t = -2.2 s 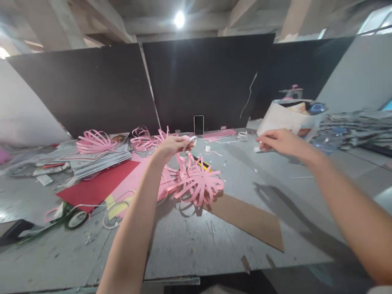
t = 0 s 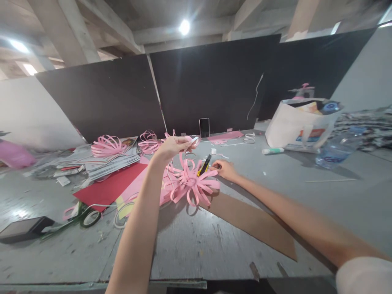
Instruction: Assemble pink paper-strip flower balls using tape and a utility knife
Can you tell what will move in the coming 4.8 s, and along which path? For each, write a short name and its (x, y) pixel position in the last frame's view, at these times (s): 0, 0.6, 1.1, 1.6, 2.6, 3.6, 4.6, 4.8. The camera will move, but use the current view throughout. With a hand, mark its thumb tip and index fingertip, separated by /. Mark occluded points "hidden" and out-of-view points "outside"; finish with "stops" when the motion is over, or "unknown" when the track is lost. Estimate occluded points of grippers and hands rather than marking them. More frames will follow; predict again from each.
pink paper-strip flower ball: (194, 182) (191, 178) (202, 176) (213, 175) (206, 168) (204, 169) (197, 160) (183, 153)
yellow and black utility knife: (205, 166) (206, 167) (217, 168) (220, 164) (233, 150) (227, 156) (223, 154) (222, 154)
left hand: (194, 144)/(196, 146) (194, 144)/(197, 145) (195, 144)/(196, 148) (196, 145)/(198, 149) (203, 142)/(203, 147) (206, 143)/(207, 148) stops
right hand: (210, 168)/(212, 169) (213, 166)/(206, 162) (216, 160)/(216, 163) unknown

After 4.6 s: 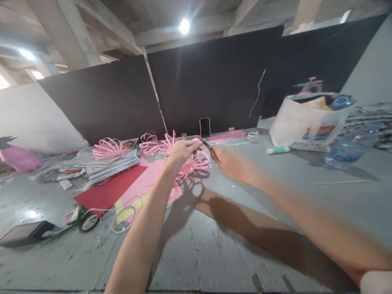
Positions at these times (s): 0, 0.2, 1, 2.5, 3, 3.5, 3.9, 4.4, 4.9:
pink paper-strip flower ball: (195, 162) (180, 155) (174, 153) (180, 159) (175, 156) (174, 154) (175, 156) (182, 157) (185, 158)
thin white tape roll: (197, 144) (198, 143) (199, 145) (209, 149) (213, 144) (212, 144) (216, 142) (221, 152) (226, 162)
yellow and black utility knife: (220, 157) (219, 156) hidden (232, 152) (232, 150) (228, 150) (229, 147) (232, 164) (219, 167)
left hand: (202, 143)/(203, 151) (204, 144)/(204, 152) (204, 145)/(202, 155) (212, 146)/(212, 156) (213, 147)/(213, 146) (212, 145)/(212, 147) (201, 145)/(201, 151) (180, 136)/(179, 140) (188, 143)/(187, 148)

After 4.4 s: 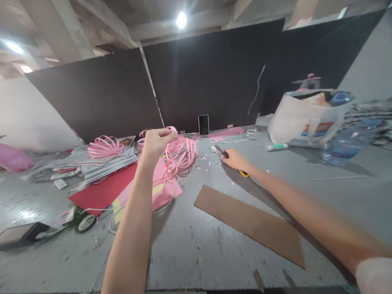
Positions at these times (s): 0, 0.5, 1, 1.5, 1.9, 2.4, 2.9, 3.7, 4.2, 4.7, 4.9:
thin white tape roll: (221, 150) (225, 159) stops
yellow and black utility knife: (232, 161) (219, 164) (231, 172) stops
left hand: (180, 133)/(178, 136) (188, 140)/(187, 145) (206, 168)/(204, 170) (206, 168)/(205, 170) (207, 169)/(207, 173) (205, 170)/(206, 173) stops
right hand: (223, 159)/(224, 161) (212, 161)/(217, 165) (207, 170)/(208, 176) (206, 168)/(207, 172) (207, 167)/(208, 171) (207, 167)/(208, 170) (205, 169)/(205, 171) stops

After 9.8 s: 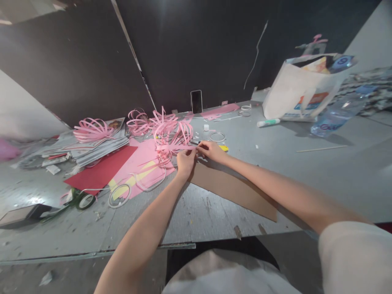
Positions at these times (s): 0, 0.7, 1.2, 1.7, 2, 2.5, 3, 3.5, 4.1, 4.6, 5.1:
left hand: (196, 148)/(197, 152) (196, 149)/(198, 152) (197, 149)/(198, 152) (197, 149)/(198, 152) (197, 149)/(198, 153) (196, 149)/(197, 152) (196, 149)/(197, 153) (197, 149)/(197, 153) (204, 158)/(204, 159) (200, 153)/(198, 164) (199, 149)/(200, 159)
right hand: (195, 148)/(198, 153) (196, 148)/(198, 152) (198, 150)/(198, 152) (197, 149)/(198, 152) (195, 148)/(198, 152) (196, 147)/(198, 151) (197, 146)/(199, 150) (208, 135)/(210, 142) (198, 158)/(193, 140) (198, 155)/(193, 156) (203, 139)/(199, 144)

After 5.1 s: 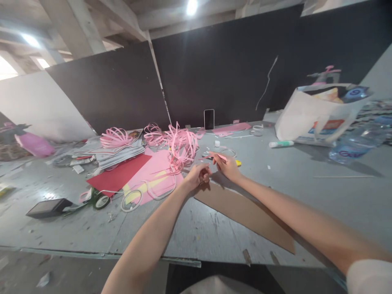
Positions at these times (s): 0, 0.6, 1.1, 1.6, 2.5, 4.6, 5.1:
left hand: (210, 164)/(210, 174) (210, 164)/(212, 172) (210, 165)/(212, 171) (210, 166)/(212, 172) (201, 159)/(205, 162) unknown
right hand: (214, 155)/(210, 159) (215, 148)/(215, 155) (216, 144)/(217, 152) (215, 146)/(214, 151) (212, 145)/(207, 147) (204, 148)/(203, 160) (206, 145)/(209, 158)

